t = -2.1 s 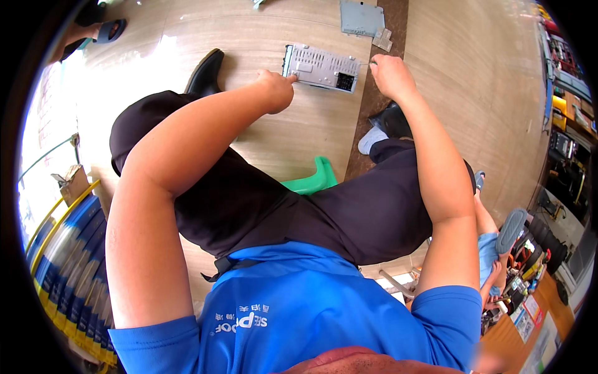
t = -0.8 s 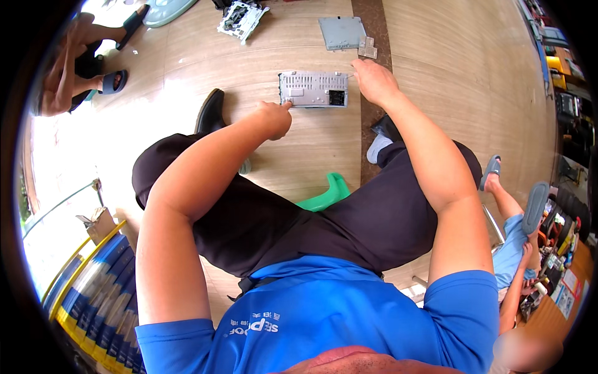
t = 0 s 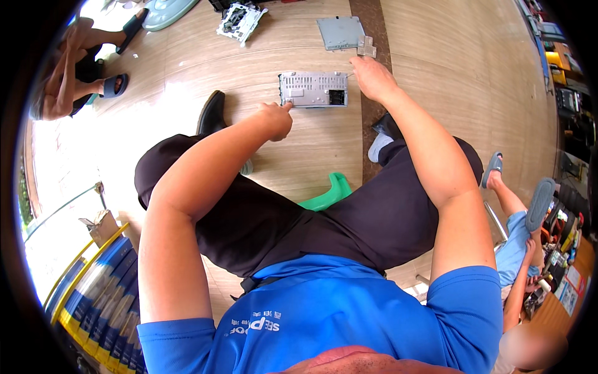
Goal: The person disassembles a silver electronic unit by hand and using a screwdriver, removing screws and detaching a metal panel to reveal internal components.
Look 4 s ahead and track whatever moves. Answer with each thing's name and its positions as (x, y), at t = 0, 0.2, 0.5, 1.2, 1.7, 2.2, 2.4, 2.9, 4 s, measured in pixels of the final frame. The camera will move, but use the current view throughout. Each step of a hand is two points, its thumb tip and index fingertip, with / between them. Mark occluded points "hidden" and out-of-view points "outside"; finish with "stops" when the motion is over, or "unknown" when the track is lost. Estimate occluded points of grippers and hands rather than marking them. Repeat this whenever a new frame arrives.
left hand: (282, 135)/(281, 124) (283, 130)/(285, 121) (309, 111)/(306, 106) (334, 77)/(340, 75) (329, 77)/(337, 72) (333, 76)/(338, 68) (345, 83)/(347, 80) (335, 80)/(335, 76) (331, 82)/(335, 78)
right hand: (360, 72)/(356, 66) (362, 71)/(352, 61) (362, 69)/(359, 62) (356, 69)/(354, 63) (341, 64)/(342, 60) (337, 61)/(338, 57) (355, 69)/(356, 67) (351, 70)/(350, 62) (352, 75)/(351, 71)

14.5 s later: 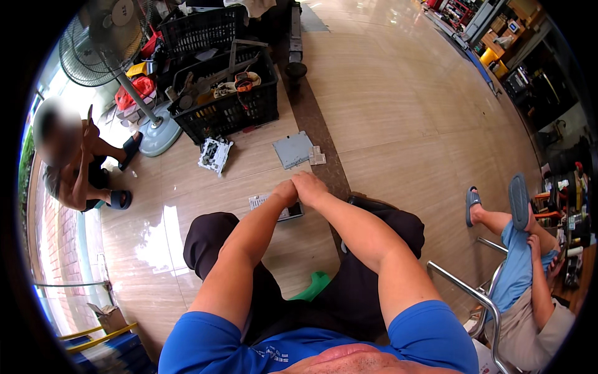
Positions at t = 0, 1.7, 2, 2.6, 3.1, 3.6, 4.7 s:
small black-handled screwdriver: hidden hidden hidden hidden (291, 147) (279, 151) (277, 158)
left hand: (299, 194)/(296, 190) (302, 188)/(304, 189) (303, 188)/(304, 189) (273, 185)/(272, 185) (256, 154)/(260, 160) (263, 153)/(270, 159) (273, 161)/(278, 164)
right hand: (299, 183)/(297, 182) (304, 181)/(301, 173) (306, 179)/(306, 176) (308, 186)/(305, 184) (287, 155)/(288, 152) (275, 157)/(274, 152) (277, 164)/(277, 160)

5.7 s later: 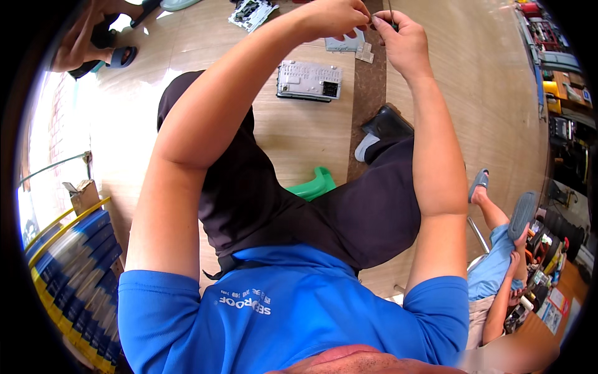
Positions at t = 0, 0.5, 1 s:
small black-handled screwdriver: (392, 21) (420, 13) (373, 32)
left hand: (367, 21)/(368, 26) outside (306, 3)/(295, 1)
right hand: (375, 18)/(374, 19) (400, 11)/(398, 10) (359, 36)/(361, 36)

